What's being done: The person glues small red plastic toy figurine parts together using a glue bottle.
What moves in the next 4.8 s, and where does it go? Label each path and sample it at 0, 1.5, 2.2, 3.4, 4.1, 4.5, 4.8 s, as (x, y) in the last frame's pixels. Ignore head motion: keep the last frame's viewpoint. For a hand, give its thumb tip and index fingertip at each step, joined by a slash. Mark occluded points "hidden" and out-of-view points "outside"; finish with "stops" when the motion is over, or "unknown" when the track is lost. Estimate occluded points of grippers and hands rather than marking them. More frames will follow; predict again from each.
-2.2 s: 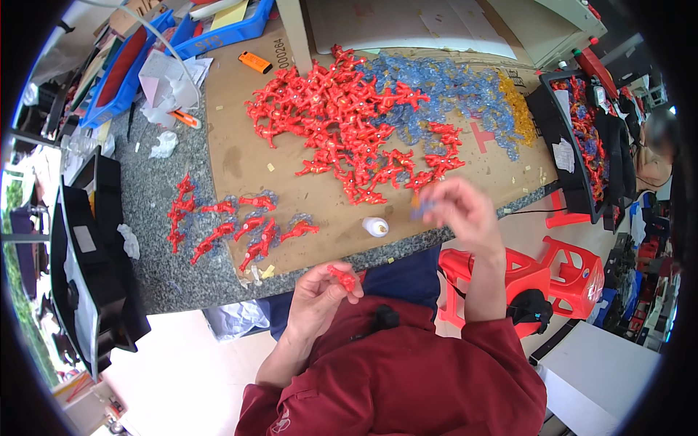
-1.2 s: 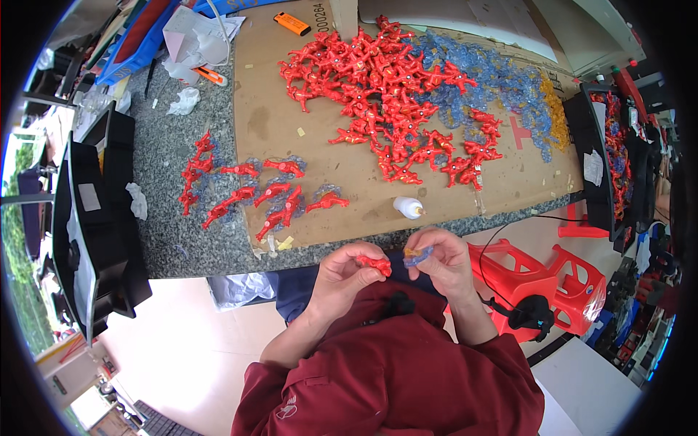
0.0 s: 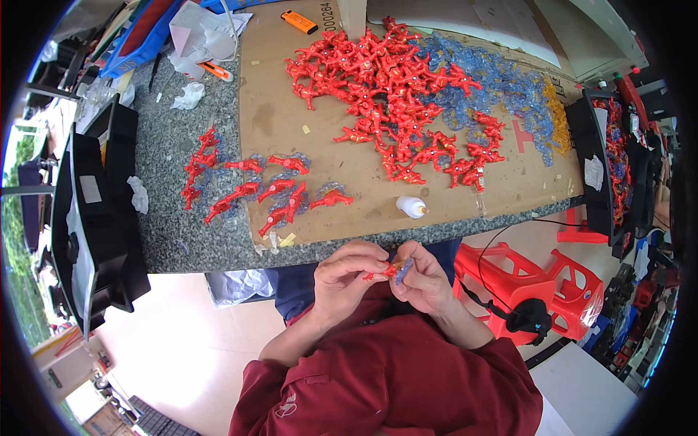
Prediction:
white glue bottle: (411, 206) (411, 206) (411, 206) (411, 206) (411, 206) (440, 212) (472, 224)
red plastic figurine: (381, 274) (377, 285) (386, 289) (376, 284) (230, 227) (226, 232) (226, 232)
translucent blue plastic toy part: (402, 270) (392, 295) (406, 291) (394, 284) (227, 242) (235, 237) (235, 237)
red plastic figurine: (408, 175) (408, 175) (408, 175) (408, 175) (408, 175) (408, 175) (416, 197)
left hand: (385, 277)/(384, 267) (380, 292)/(379, 285) (392, 289)/(396, 281) (382, 287)/(378, 275) (235, 236)/(221, 226) (388, 214)/(401, 195) (405, 211)/(411, 197)
right hand: (407, 272)/(403, 260) (390, 299)/(395, 284) (399, 294)/(398, 279) (391, 290)/(389, 272) (424, 234)/(444, 208) (428, 221)/(445, 199) (458, 228)/(467, 211)

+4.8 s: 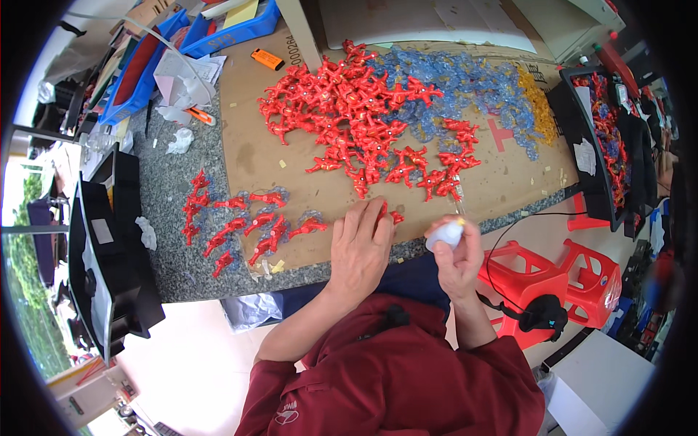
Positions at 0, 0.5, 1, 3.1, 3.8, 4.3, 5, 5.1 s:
white glue bottle: (445, 235) (434, 258) (410, 285) (364, 215) stops
red plastic figurine: (389, 215) (371, 271) (347, 278) (356, 269) (350, 282) (360, 291) (355, 298) (355, 299)
translucent blue plastic toy part: hidden hidden hidden (384, 255) (402, 280) (390, 287) (382, 300) (381, 305)
left hand: (385, 228)/(388, 215) (372, 282)/(372, 253) (343, 282)/(359, 261) (357, 278)/(362, 261) (356, 290)/(358, 273) (369, 296)/(363, 286) (365, 302)/(362, 295) (365, 304)/(361, 297)
right hand: (437, 240)/(446, 222) (419, 270)/(432, 236) (397, 293)/(403, 264) (396, 267)/(396, 254) (393, 288)/(395, 269) (389, 285)/(383, 277) (377, 304)/(378, 285) (374, 309)/(376, 292)

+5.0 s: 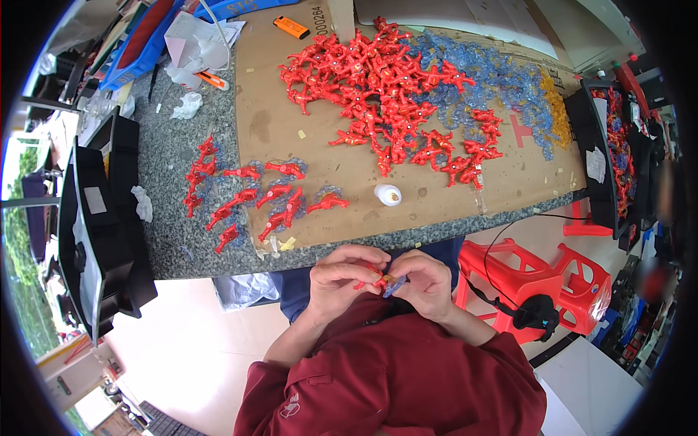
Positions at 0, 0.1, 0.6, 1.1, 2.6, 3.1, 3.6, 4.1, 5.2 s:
red plastic figurine: (374, 281) (374, 282) (372, 286) (368, 287) (325, 247) (317, 253) (316, 257) (321, 256) (329, 258)
translucent blue plastic toy part: (395, 286) (393, 290) (388, 299) (378, 302) (360, 215) (360, 215) (360, 215) (358, 249) (362, 258)
left hand: (378, 286)/(378, 278) (379, 288)/(377, 281) (374, 293)/(369, 287) (366, 294)/(359, 288) (325, 250)/(328, 238) (327, 256)/(310, 245) (318, 264)/(323, 251) (315, 260)/(323, 247) (319, 263)/(329, 250)
right hand: (391, 289)/(394, 269) (387, 294)/(392, 276) (382, 300)/(389, 284) (375, 300)/(382, 288) (393, 255)/(408, 230) (387, 235)/(396, 222) (369, 235)/(374, 214) (362, 262)/(372, 241) (375, 271)/(361, 242)

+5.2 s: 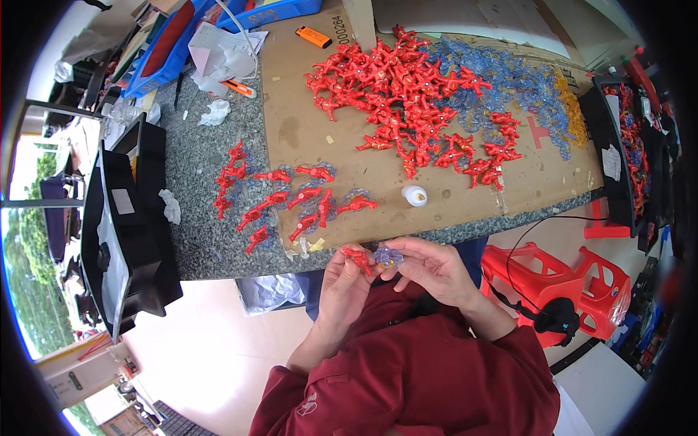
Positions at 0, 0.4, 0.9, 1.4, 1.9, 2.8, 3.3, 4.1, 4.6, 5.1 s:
red plastic figurine: (357, 258) (366, 273) (377, 268) (379, 267) (381, 268) (383, 284) (383, 289) (384, 296) stops
translucent blue plastic toy part: (388, 258) (392, 259) (402, 257) (403, 257) (405, 262) (403, 292) (397, 300) (394, 308) stops
left hand: (347, 262)/(357, 250) (368, 280)/(361, 266) (385, 276)/(368, 263) (389, 274)/(373, 260) (393, 273)/(378, 261) (394, 290)/(388, 278) (386, 296)/(380, 286) (385, 305)/(380, 296) (392, 307)/(387, 298) (391, 310)/(384, 299)
right hand: (401, 270)/(388, 243) (402, 277)/(397, 261) (402, 280)/(404, 259) (401, 278)/(407, 244) (401, 281)/(407, 246) (401, 296)/(405, 276) (395, 304)/(399, 285) (391, 312)/(399, 293) stops

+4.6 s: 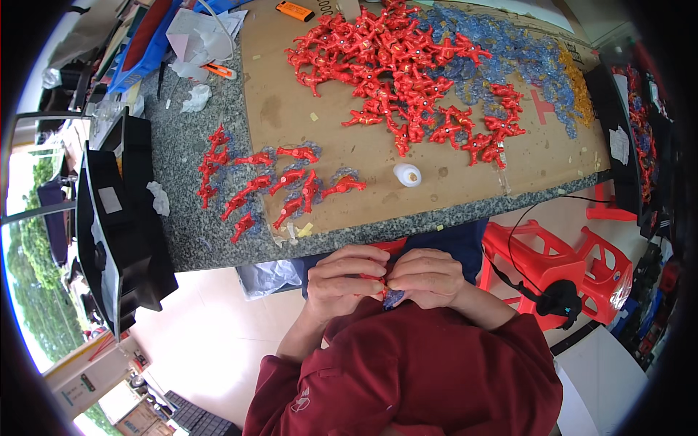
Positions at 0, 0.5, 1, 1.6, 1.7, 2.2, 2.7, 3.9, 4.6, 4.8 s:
white glue bottle: (407, 174) (407, 174) (407, 174) (407, 174) (407, 174) (407, 174) (421, 178) (432, 242) (442, 262) (432, 261)
red plastic figurine: (377, 283) (375, 285) (372, 284) (228, 259) (223, 246) (214, 233) stops
translucent blue plastic toy part: (394, 298) (391, 299) (387, 296) (223, 279) (220, 267) (219, 245) stops
red plastic figurine: (363, 118) (363, 118) (363, 118) (363, 118) (363, 118) (363, 118) (363, 118) (406, 236) (363, 235) (364, 238)
left hand: (388, 296)/(381, 286) (386, 299)/(378, 288) (380, 295)/(372, 283) (235, 263)/(227, 259) (223, 248)/(216, 243) (226, 245)/(207, 225) (388, 206)/(384, 184) (395, 252)/(400, 230) (355, 239)/(368, 227) (353, 242)/(365, 228)
right hand: (389, 297)/(394, 283) (386, 298)/(392, 284) (383, 297)/(387, 279) (418, 251)/(426, 220) (427, 241)/(434, 212) (459, 214)/(468, 191) (417, 188)/(429, 163) (409, 244)/(414, 219) (423, 273)/(432, 237) (415, 270)/(423, 236)

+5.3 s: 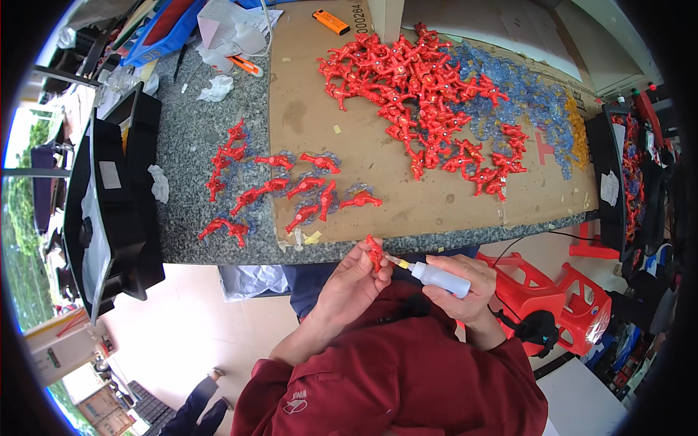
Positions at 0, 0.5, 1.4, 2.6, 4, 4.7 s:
white glue bottle: (440, 279) (460, 259) (404, 201) stops
red plastic figurine: (374, 254) (377, 254) (389, 264) (394, 258) (401, 274) (398, 272)
left hand: (363, 255)/(376, 243) (365, 255)/(378, 243) (377, 267)/(389, 252) (381, 262)/(394, 250) (399, 278)/(394, 267) (394, 275)/(391, 264)
right hand: (419, 286)/(431, 255) (438, 267)/(450, 237) (488, 202)/(500, 185) (485, 134)/(490, 125) (429, 275)/(434, 263) (416, 281)/(416, 264)

